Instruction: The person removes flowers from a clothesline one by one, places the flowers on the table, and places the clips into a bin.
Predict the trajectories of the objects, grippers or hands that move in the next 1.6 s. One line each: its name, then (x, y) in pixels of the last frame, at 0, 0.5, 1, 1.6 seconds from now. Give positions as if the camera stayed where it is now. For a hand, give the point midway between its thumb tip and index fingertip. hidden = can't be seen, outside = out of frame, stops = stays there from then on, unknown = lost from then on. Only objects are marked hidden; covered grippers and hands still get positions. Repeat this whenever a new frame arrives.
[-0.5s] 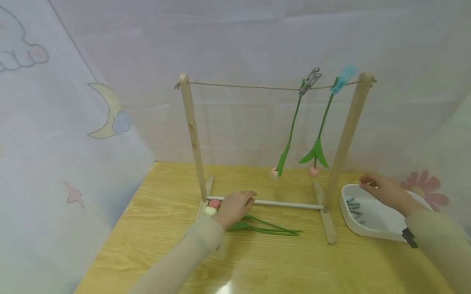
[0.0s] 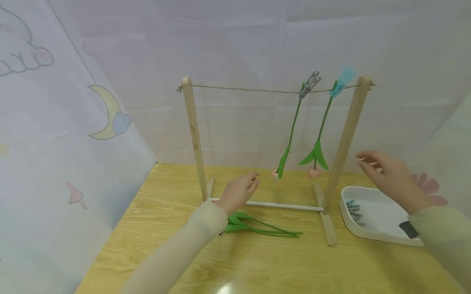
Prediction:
left hand: (265, 179) (273, 164) (279, 152) (280, 132)
right hand: (364, 161) (354, 141) (343, 126) (333, 108)

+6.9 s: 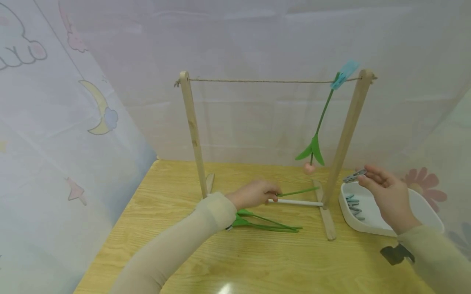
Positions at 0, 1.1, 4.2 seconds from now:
pale pink tulip: (268, 197) (254, 211) (257, 218)
gray clothespin: (355, 176) (354, 188) (377, 223)
left hand: (285, 198) (282, 218) (271, 214)
right hand: (369, 172) (365, 186) (386, 211)

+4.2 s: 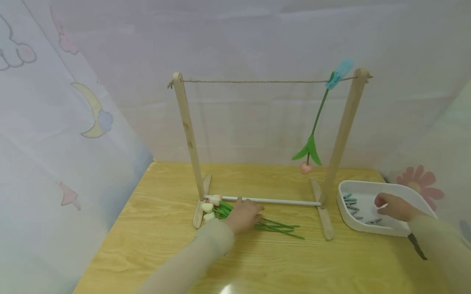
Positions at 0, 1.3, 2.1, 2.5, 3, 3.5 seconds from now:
left hand: (269, 215) (267, 200) (267, 189) (270, 183) (280, 168) unknown
right hand: (383, 210) (381, 189) (378, 170) (376, 157) (371, 127) unknown

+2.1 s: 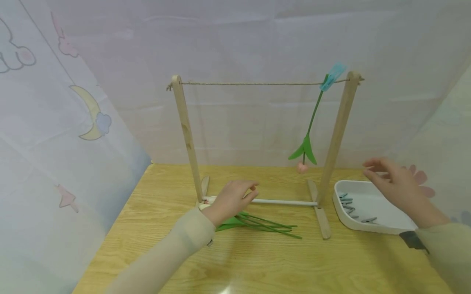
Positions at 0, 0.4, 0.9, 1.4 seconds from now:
left hand: (265, 189) (267, 183) (277, 167) unknown
right hand: (371, 169) (370, 156) (364, 127) unknown

